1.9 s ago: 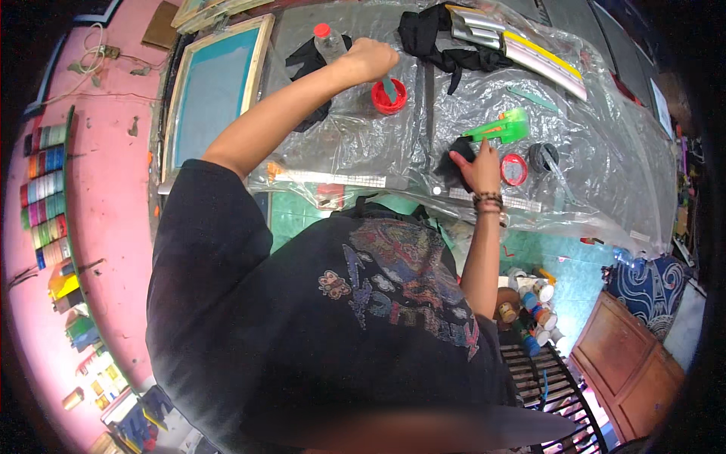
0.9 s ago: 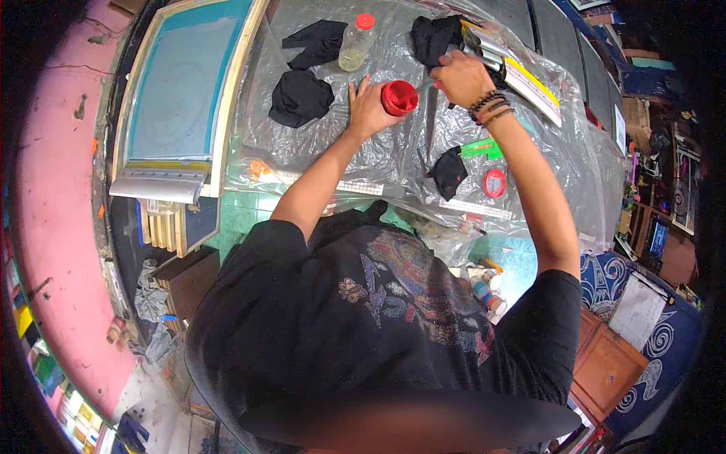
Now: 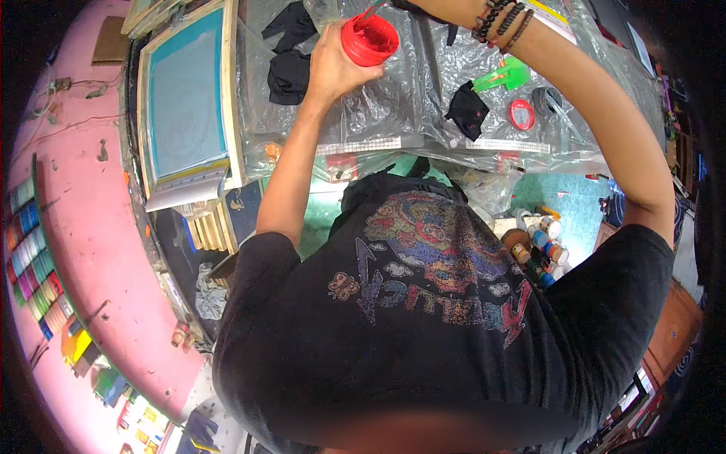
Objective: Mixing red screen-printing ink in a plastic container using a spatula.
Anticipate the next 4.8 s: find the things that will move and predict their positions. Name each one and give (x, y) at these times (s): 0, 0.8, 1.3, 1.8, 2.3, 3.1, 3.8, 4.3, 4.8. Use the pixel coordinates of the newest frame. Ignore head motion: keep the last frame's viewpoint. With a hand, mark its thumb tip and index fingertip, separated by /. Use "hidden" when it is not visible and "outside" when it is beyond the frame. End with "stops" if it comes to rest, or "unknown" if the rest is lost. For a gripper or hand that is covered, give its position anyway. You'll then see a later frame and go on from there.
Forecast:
red plastic ink jar: (369, 41) (356, 27) (360, 30) (351, 33) (345, 43) (325, 45) (297, 33) (295, 47) hidden
teal plastic spatula: (370, 12) (398, 12) (410, 45) (398, 68) (361, 54) (321, 32) (324, 31) (346, 40) (366, 41)
left hand: (382, 66)/(355, 21) (381, 44)/(332, 5) (386, 45)/(335, 13) (364, 45)/(322, 23) (365, 56)/(317, 32) (341, 65)/(294, 32) (322, 47)/(261, 28) (320, 60)/(268, 45) unknown
right hand: outside (436, 9)/(459, 14) (433, 43)/(452, 51) (407, 64)/(440, 90) (366, 62)/(418, 87) (332, 38)/(351, 17) (359, 35)/(365, 27) (391, 44)/(390, 33) (416, 39)/(414, 27)

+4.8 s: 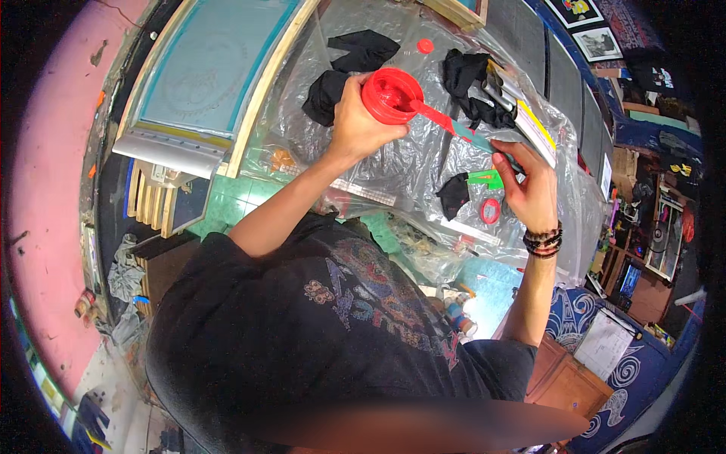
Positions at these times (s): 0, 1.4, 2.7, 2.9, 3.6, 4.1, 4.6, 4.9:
red plastic ink jar: hidden (430, 109) (411, 112) (409, 106) (425, 105) (403, 97) (435, 121) (423, 109)
teal plastic spatula: (462, 132) (464, 103) (477, 152) (491, 148) (460, 106) (475, 143) (488, 111) (465, 123)
right hand: (499, 157)/(499, 146) (489, 136)/(475, 142) (510, 170)/(507, 185) (527, 167)/(520, 179) (484, 153)/(484, 149) (508, 180)/(509, 175) (492, 157)/(503, 146) (480, 166)/(488, 156)

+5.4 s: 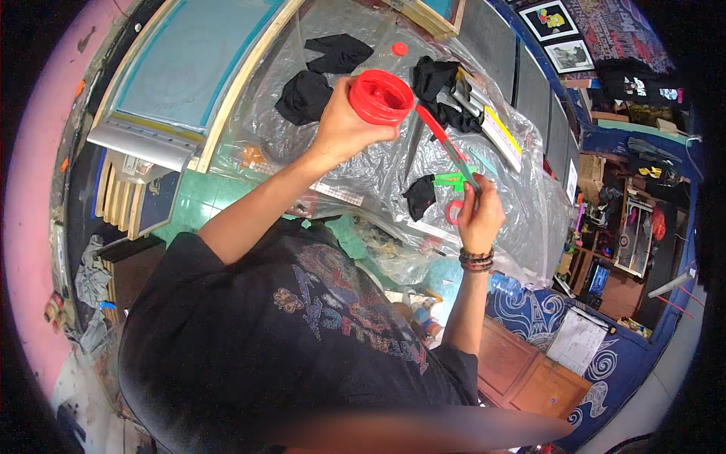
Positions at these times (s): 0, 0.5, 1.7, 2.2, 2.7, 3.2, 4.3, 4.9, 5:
red plastic ink jar: (381, 98) (406, 121) (401, 140) (386, 130) (394, 125) (385, 114) (376, 104) stops
teal plastic spatula: (449, 148) (439, 122) (427, 154) (423, 177) (442, 130) (454, 138) (423, 127) (416, 105) (417, 109)
left hand: (397, 134)/(368, 83) (414, 157)/(394, 99) (404, 170)/(391, 116) (389, 160)/(378, 107) (400, 158)/(384, 103) (394, 146)/(371, 96) (390, 136)/(368, 88) (392, 130)/(384, 94) (393, 130)/(380, 94)
right hand: (470, 185)/(477, 176) (449, 169)/(454, 163) (449, 179)/(433, 190) (447, 197)/(438, 213) (452, 172)/(450, 166) (454, 174)/(460, 170) (441, 159)/(440, 155) (429, 143)/(421, 146) (428, 146)/(420, 149)

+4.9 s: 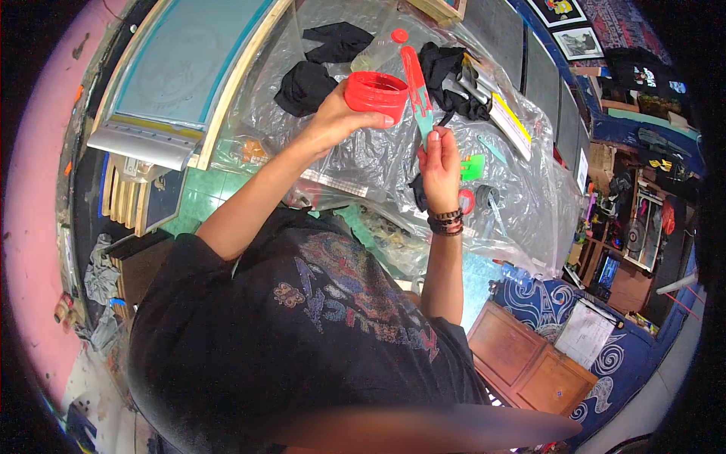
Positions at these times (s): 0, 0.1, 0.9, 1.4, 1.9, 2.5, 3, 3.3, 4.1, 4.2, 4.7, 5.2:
red plastic ink jar: (377, 96) (377, 95) (379, 101) (376, 103) (382, 103) (385, 103) (380, 96) (392, 124) (385, 138) (386, 137) (384, 129) (384, 112)
teal plastic spatula: (417, 93) (419, 98) (460, 117) (451, 123) (452, 127) (439, 134) (462, 137) (464, 129) (445, 112) (444, 112) (446, 114) (446, 124)
left hand: (391, 121)/(383, 83) (393, 121)/(379, 83) (378, 116)/(385, 99) (366, 117)/(383, 101) (372, 120)/(385, 97) (389, 138)/(372, 86) (390, 133)/(365, 67) (382, 161)/(386, 93) (373, 172)/(383, 110) (373, 170)/(384, 110) (370, 156)/(386, 98) (378, 132)/(385, 83)
right hand: (432, 133)/(424, 136) (431, 136)/(423, 139) (494, 152)/(488, 163) (483, 153)/(481, 161) (482, 156)/(479, 164) (477, 162)/(474, 167) (491, 170)/(496, 160) (512, 162)/(517, 150) (491, 123)/(496, 115) (495, 121)/(497, 112) (495, 123)/(503, 121) (488, 137)/(497, 138)

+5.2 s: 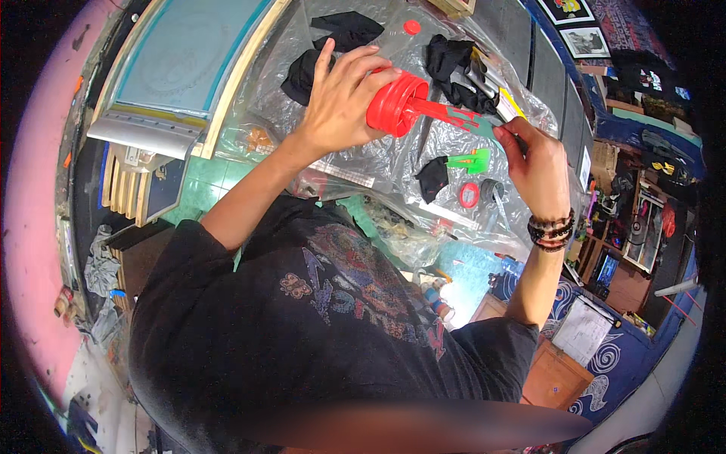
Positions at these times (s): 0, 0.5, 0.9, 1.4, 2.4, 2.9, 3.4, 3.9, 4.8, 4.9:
red plastic ink jar: (397, 103) (392, 84) (382, 80) (393, 94) (381, 124) stops
teal plastic spatula: (459, 118) (451, 127) (452, 125) (478, 135) (506, 210) (432, 157) (407, 159) (423, 124) (438, 106) (445, 108)
small black ink-stained rag: (432, 178) (432, 178) (432, 178) (432, 178) (432, 178) (432, 178) (420, 171) (439, 169) (427, 118) (432, 119)
left hand: (390, 123)/(401, 74) (393, 114)/(378, 52) (386, 112)/(362, 46) (400, 122)/(373, 62) (379, 149)/(353, 118) (432, 189)/(428, 186) (409, 183)/(406, 182) (412, 155)/(412, 161) (408, 142)/(399, 152) (415, 144)/(403, 156)
right hand: (501, 133)/(510, 134) (488, 149)/(486, 136) (496, 157)/(493, 136) (511, 168)/(512, 148) (498, 231)/(494, 228) (428, 196)/(421, 190) (424, 177)/(434, 176) (445, 170)/(446, 158) (422, 119)/(410, 122) (434, 113)/(418, 119)

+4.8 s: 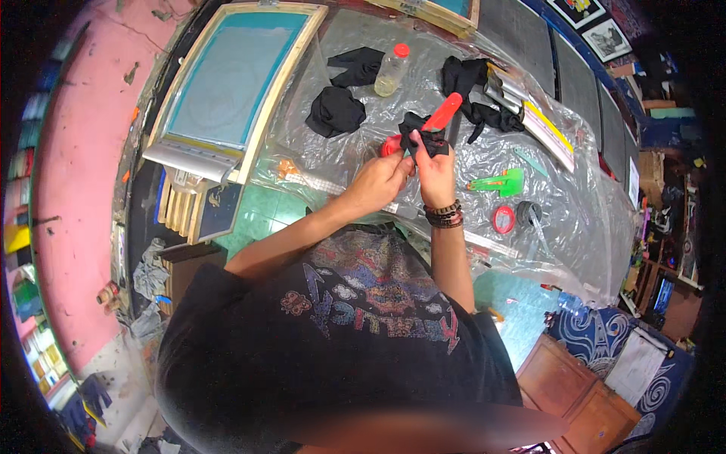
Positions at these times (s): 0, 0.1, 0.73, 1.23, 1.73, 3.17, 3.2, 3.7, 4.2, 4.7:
teal plastic spatula: (436, 120) (442, 121) (437, 143) (399, 84) (415, 91) (423, 123) (422, 123) (403, 111) (418, 133) (421, 128)
small black ink-stained rag: (422, 133) (427, 133) (478, 114) (493, 117) (453, 107) (469, 98) (468, 97) (488, 106) (464, 103) (484, 91)
left hand: (409, 160)/(405, 172) (415, 160)/(408, 175) (417, 159)/(403, 178) (372, 116)/(372, 141) (395, 125)/(403, 147) (409, 144)/(402, 156) (408, 144)/(402, 158) (376, 138)/(377, 160) (397, 144)/(396, 168) (394, 145)/(386, 169)
right hand: (414, 134)/(407, 139) (425, 126)/(413, 135) (485, 103)/(470, 104) (484, 115)/(493, 109) (454, 111)/(458, 105) (451, 85)/(443, 88) (452, 83)/(443, 88) (467, 95)/(465, 93) (441, 95)/(441, 104) (458, 87)/(455, 91)

